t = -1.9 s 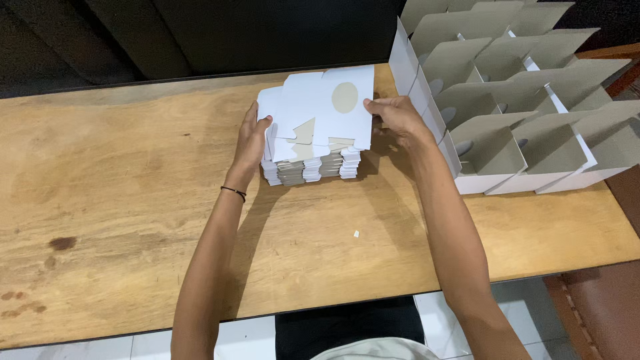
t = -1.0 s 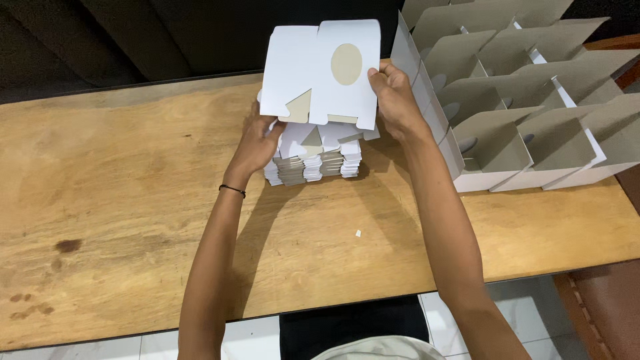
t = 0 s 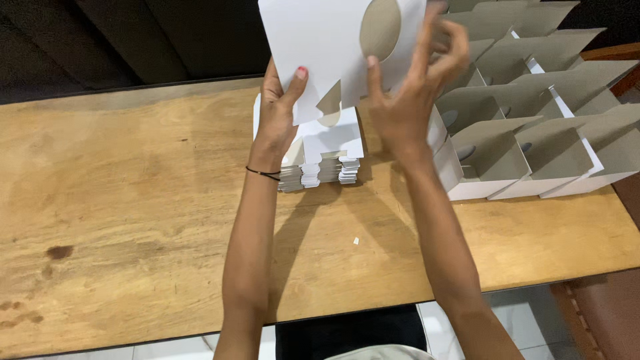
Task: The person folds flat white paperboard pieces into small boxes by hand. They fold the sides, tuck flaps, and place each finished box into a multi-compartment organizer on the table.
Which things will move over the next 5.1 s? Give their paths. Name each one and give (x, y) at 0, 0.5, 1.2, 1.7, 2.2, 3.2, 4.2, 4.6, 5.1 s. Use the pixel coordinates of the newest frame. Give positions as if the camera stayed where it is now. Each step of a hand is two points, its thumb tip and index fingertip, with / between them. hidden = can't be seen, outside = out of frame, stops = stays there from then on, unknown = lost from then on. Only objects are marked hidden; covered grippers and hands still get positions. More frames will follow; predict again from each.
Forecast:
white paperboard box blank with oval window: (342, 50) (337, 53) (353, 81) (361, 89) (348, 77) (366, 82) (356, 62) stops
left hand: (304, 75)/(297, 46) (318, 102)/(319, 67) (315, 171)/(330, 39) (337, 150)/(340, 44) (318, 93)/(314, 77) (302, 71)/(301, 95) (317, 78)/(326, 73) (271, 58)/(268, 93) (273, 55)/(267, 88)
right hand: (369, 61)/(438, 11) (335, 71)/(361, 32) (341, 147)/(340, 77) (355, 152)/(341, 89) (368, 100)/(372, 78) (434, 41)/(411, 50) (374, 94)/(386, 73) (415, 62)/(389, 75) (435, 50)/(420, 64)

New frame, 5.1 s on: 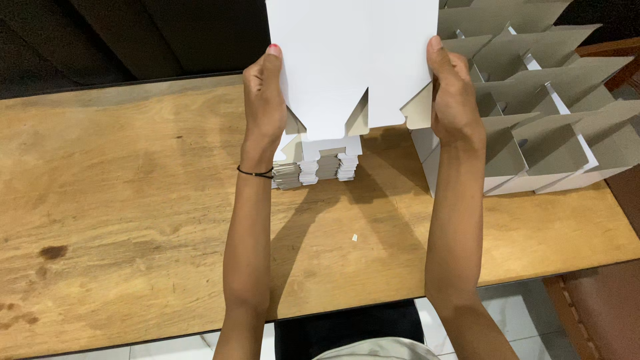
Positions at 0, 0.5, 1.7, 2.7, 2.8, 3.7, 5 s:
white paperboard box blank with oval window: (355, 58) (347, 52) (370, 62) (393, 52) (396, 51) (357, 46) (359, 45)
left hand: (274, 51)/(268, 85) (274, 51)/(317, 33) (333, 107)/(360, 64) (359, 81)/(327, 31) (352, 88)/(351, 38) (345, 70)/(297, 32) (329, 80)/(295, 24)
right hand: (438, 47)/(421, 60) (418, 46)/(392, 51) (388, 106)/(396, 48) (444, 41)/(449, 19) (448, 48)/(455, 20) (408, 56)/(430, 31) (384, 72)/(395, 41)

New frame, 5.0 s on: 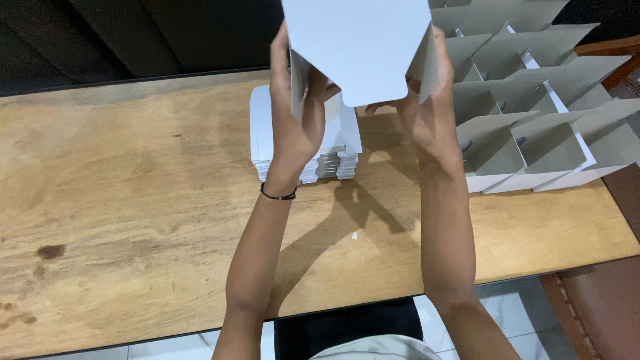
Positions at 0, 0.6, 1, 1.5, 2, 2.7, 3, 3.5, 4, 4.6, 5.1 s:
white paperboard box blank with oval window: (360, 42) (369, 46) (362, 59) (362, 56) (362, 58) (367, 63) (350, 62) (368, 43) (377, 48) (365, 58) (368, 76)
left hand: (330, 77)/(296, 21) (332, 63)/(288, 22) (342, 88)/(284, 21) (318, 79)/(273, 36) (306, 70)/(273, 41) (320, 89)/(287, 72) (326, 83)/(285, 66) (324, 64)/(297, 19) (342, 88)/(341, 86) (312, 67)/(276, 47) (359, 76)/(351, 32)
right hand: (385, 69)/(396, 38) (365, 88)/(354, 80) (368, 85)/(365, 65) (378, 87)/(389, 51) (394, 65)/(413, 19) (387, 68)/(419, 30) (383, 64)/(426, 25) (392, 66)/(408, 47) (417, 75)/(461, 8) (364, 119)/(388, 49) (387, 71)/(413, 14)

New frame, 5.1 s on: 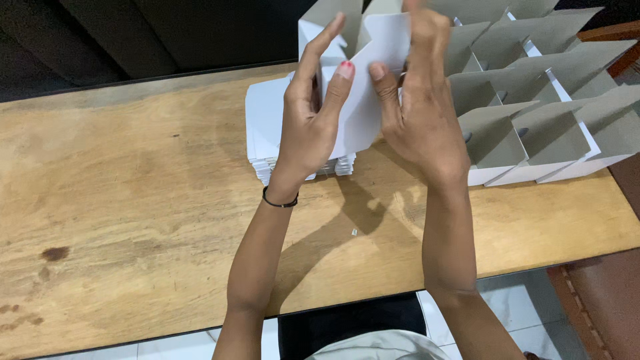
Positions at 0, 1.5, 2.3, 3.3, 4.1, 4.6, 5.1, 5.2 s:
white paperboard box blank with oval window: (358, 70) (315, 50) (315, 42) (330, 43) (322, 62) (352, 65) (353, 79) (354, 81)
left hand: (349, 71)/(340, 24) (294, 71)/(305, 60) (293, 74)/(294, 56) (333, 75)/(323, 47) (311, 74)/(316, 66) (330, 74)/(338, 60) (343, 80)/(355, 69) (347, 77)/(355, 82)
right hand: (376, 64)/(403, 4) (330, 87)/(333, 67) (338, 81)/(324, 68) (358, 68)/(351, 39) (347, 86)/(346, 86) (380, 64)/(378, 62) (370, 71)/(360, 70) (367, 73)/(360, 79)

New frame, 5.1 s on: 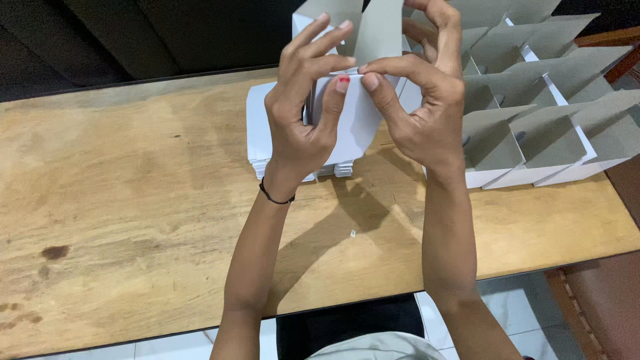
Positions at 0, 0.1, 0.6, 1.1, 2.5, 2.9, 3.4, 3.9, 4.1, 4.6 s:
white paperboard box blank with oval window: (352, 80) (353, 82) (353, 83) (354, 79) (358, 78) (358, 78) (357, 68) (390, 64) (406, 67) (398, 56)
left hand: (341, 81)/(354, 71) (345, 79)/(353, 84) (347, 88)/(354, 94) (341, 87)/(342, 105) (356, 100)/(356, 109) (361, 103)/(362, 104) (364, 104)/(369, 101) (359, 114)/(375, 108) (363, 132)/(383, 122) (282, 60)/(311, 38)
right hand: (368, 73)/(359, 72) (365, 75)/(359, 80) (361, 84)/(360, 88) (376, 79)/(369, 86) (368, 98)/(364, 93) (371, 93)/(370, 92) (395, 84)/(392, 89) (389, 135)/(477, 14) (388, 167)/outside (362, 137)/(419, 49)

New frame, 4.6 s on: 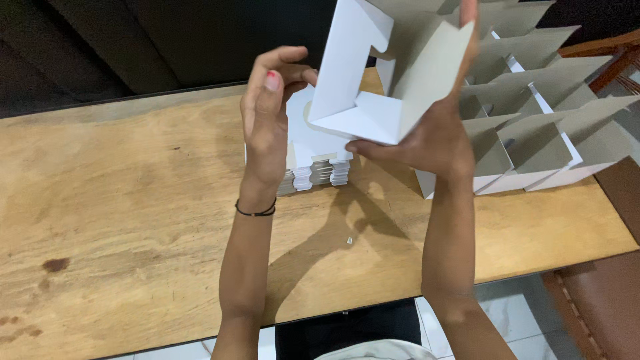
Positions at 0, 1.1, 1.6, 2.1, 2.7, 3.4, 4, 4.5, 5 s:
white paperboard box blank with oval window: (385, 72) (334, 105) (340, 105) (344, 110) (352, 105) (338, 58) (328, 60) (335, 60) (329, 58)
left hand: (274, 80)/(302, 58) (346, 108)/(346, 96) (354, 104)/(352, 92) (343, 100)/(338, 91) (332, 97)/(336, 79) (324, 91)/(295, 73) (318, 90)/(294, 81) (314, 89)/(292, 77) (317, 87)/(241, 46)
right hand: (354, 148)/(405, 65) (357, 127)/(362, 64) (367, 116)/(369, 70) (361, 121)/(369, 64) (368, 109)/(380, 50) (343, 89)/(380, 136) (349, 81)/(355, 62) (344, 83)/(367, 66) (352, 91)/(391, 106)

